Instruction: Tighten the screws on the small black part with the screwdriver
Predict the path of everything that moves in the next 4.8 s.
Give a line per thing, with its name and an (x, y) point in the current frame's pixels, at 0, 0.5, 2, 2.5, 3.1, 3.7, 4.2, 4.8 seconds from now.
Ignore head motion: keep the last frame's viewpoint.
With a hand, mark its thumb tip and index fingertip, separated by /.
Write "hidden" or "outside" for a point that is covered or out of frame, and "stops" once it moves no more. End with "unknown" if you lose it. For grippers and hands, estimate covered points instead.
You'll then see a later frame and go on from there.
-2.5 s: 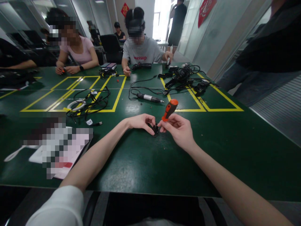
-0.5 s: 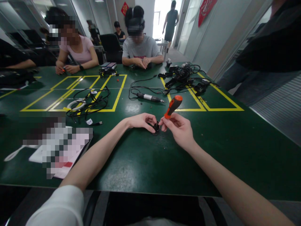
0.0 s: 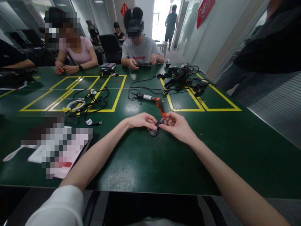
orange and black screwdriver: (162, 111) (159, 116) (170, 115) (166, 117) (165, 108) (171, 113) (173, 113) (170, 115)
left hand: (158, 131)/(158, 126) (156, 133)/(157, 126) (152, 136)/(155, 128) (151, 135)/(156, 130) (152, 134)/(159, 129) stops
right hand: (158, 125)/(163, 121) (159, 129)/(161, 121) (160, 118)/(167, 130) (156, 122)/(163, 130) (168, 113)/(164, 122) (163, 120)/(162, 127) stops

